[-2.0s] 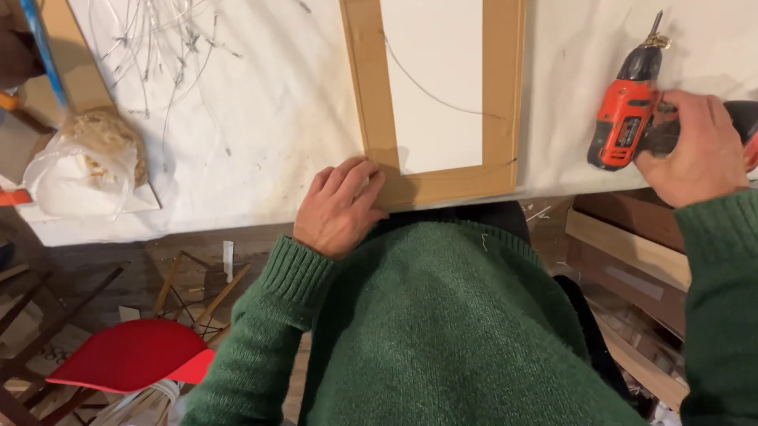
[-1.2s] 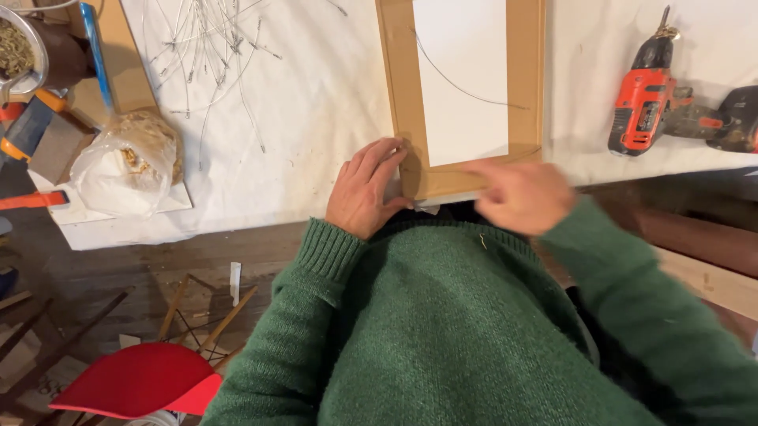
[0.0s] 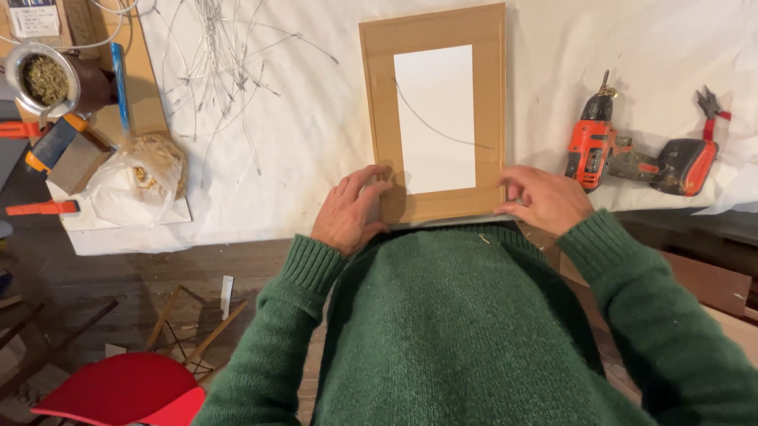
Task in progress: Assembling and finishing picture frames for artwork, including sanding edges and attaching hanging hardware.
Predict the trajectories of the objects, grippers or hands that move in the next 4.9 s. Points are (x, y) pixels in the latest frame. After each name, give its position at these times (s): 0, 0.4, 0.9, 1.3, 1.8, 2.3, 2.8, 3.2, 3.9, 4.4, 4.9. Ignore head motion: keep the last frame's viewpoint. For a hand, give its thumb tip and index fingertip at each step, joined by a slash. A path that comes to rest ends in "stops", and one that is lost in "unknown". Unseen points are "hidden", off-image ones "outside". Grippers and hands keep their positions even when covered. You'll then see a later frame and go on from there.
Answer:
wooden picture frame with taped back and hanging wire: (436, 118) (433, 121) (439, 126) (439, 126) (439, 126) (439, 126) (434, 134) (427, 133) outside outside outside
thin metal hanging wire: (430, 128) (430, 128) (430, 128) (432, 136) (438, 137) (492, 86) (553, 28) stops
left hand: (382, 231)/(386, 188) (388, 231)/(379, 186) (387, 222)/(383, 190) (385, 218)/(371, 184) (391, 202)/(375, 180) (379, 169)/(360, 156) (367, 162)/(364, 152) (351, 147)/(356, 135) outside outside outside
right hand: (499, 216)/(506, 187) (501, 217)/(500, 187) (487, 168)/(493, 162) (493, 148)/(503, 151) (491, 151)/(502, 152) (552, 97)/(555, 94) (499, 146)/(502, 133) (494, 147)/(500, 133) outside outside outside

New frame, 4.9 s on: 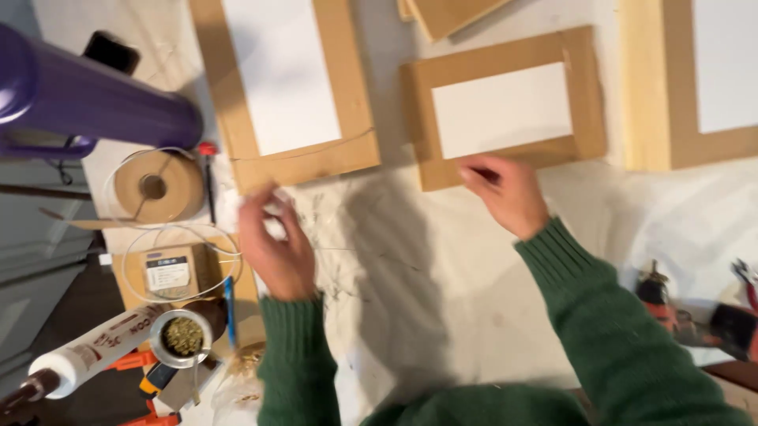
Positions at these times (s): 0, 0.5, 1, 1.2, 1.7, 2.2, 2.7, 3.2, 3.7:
wooden picture frame with pink artwork and taped back: (725, 65) (725, 65) (670, 61) (667, 62) (649, 161) (507, 327) (507, 363) (490, 362) (489, 374)
left hand: (288, 200)/(275, 188) (561, 231)/(556, 210) (648, 113)/(621, 97) (654, 109)/(630, 98) (607, 228)/(596, 196) (467, 395)/(459, 363) (464, 348)/(479, 333) (460, 340)/(464, 328) (449, 341)/(447, 333)
right hand: (467, 172)/(467, 164) outside outside outside outside (584, 377)/(589, 353) outside/(521, 417) (539, 424)/(532, 414) (727, 376)/(722, 369)

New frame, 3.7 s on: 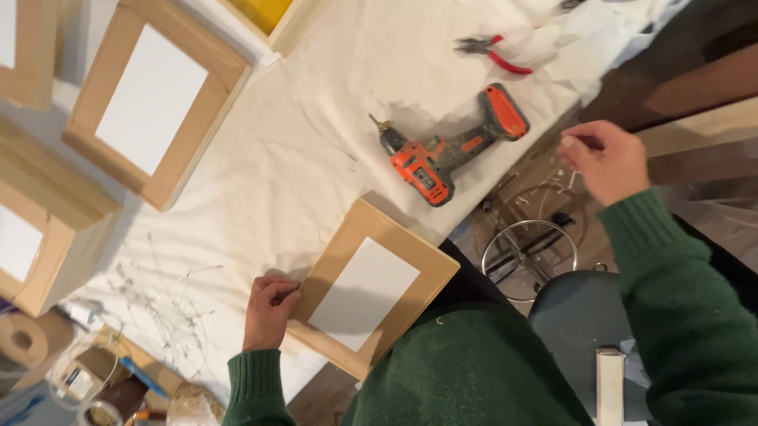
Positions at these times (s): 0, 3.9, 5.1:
wooden picture frame with pink artwork and taped back: (365, 293) (348, 314) (353, 289)
wooden sanding block: (610, 385) (352, 417) (402, 360)
left hand: (298, 294)/(297, 288) (322, 299)/(317, 288) (321, 290)/(319, 266)
right hand: (563, 148)/(562, 142) (381, 403)/(367, 396) (385, 347)/(405, 332)

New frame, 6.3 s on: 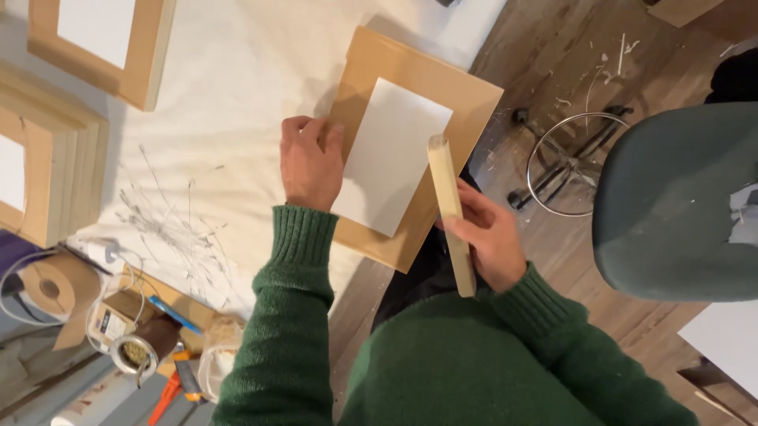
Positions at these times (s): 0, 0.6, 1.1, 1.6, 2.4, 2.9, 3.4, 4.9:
wooden picture frame with pink artwork and taped back: (391, 157) (385, 188) (379, 184) (374, 160) (384, 147) hidden hidden (375, 160)
wooden sanding block: (451, 215) (348, 148) (331, 156) (517, 211) (455, 212) (480, 210) (409, 296) hidden
left hand: (338, 129)/(325, 126) (388, 266)/(396, 241) (419, 240)/(424, 215) (343, 199)/(335, 180) (347, 172)/(328, 132) unknown
right hand: (454, 222)/(449, 189) (359, 161)/(351, 140) (340, 158)/(323, 137) (530, 223)/(497, 198) (464, 243)/(468, 207) (478, 243)/(484, 222) (422, 307)/(416, 294) unknown

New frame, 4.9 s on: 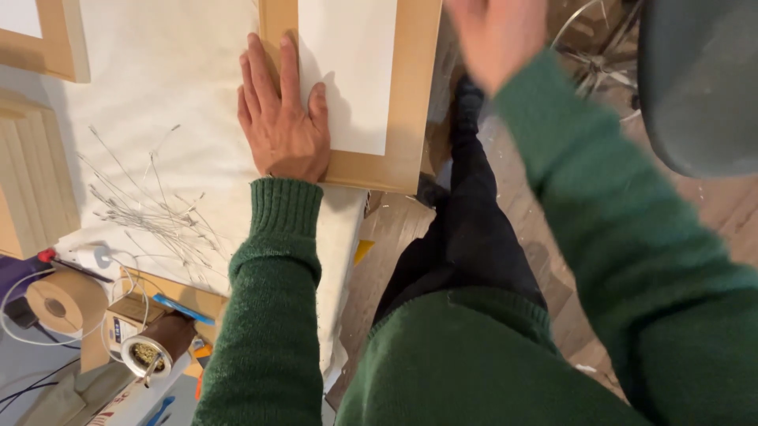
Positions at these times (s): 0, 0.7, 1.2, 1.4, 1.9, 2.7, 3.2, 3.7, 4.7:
wooden picture frame with pink artwork and taped back: (346, 65) (373, 57) (389, 63) (404, 48) outside (260, 65) outside outside (241, 22)
left hand: (317, 89)/(283, 40) (322, 91)/(273, 47) (306, 79)/(283, 66) (312, 103)/(307, 98) (394, 201)/(346, 166) (260, 173)/(240, 157) (291, 109)/(282, 107) (225, 27)/(207, 30) (270, 102)/(261, 116)

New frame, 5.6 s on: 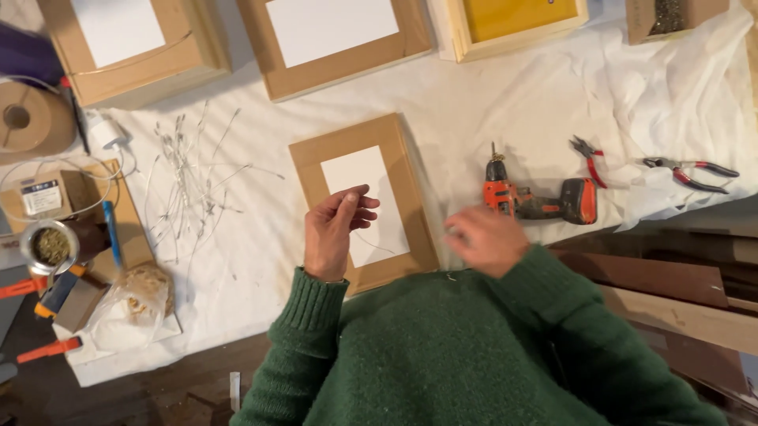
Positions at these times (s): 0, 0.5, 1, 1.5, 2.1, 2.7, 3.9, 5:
orange and black cordless drill: (525, 204) (535, 204) (542, 226) (586, 224) (588, 231) (532, 251) (444, 313) (438, 315)
thin metal hanging wire: (365, 243) (330, 234) (366, 221) (379, 221) (369, 226) (343, 220) (339, 226) (360, 214)
left hand: (351, 194)/(366, 188) (331, 210)/(306, 196) (467, 208)/(466, 192) (496, 217)/(497, 212) (470, 199)/(470, 199) (404, 213)/(410, 213) (370, 241)/(379, 247) (302, 223)/(303, 218)
right hand: (453, 241)/(455, 229) (533, 225)/(527, 183) (524, 239)/(503, 213) (559, 236)/(535, 217) (570, 244)/(546, 216) (504, 265)/(504, 250) (450, 306)/(444, 277) (451, 313)/(450, 289)

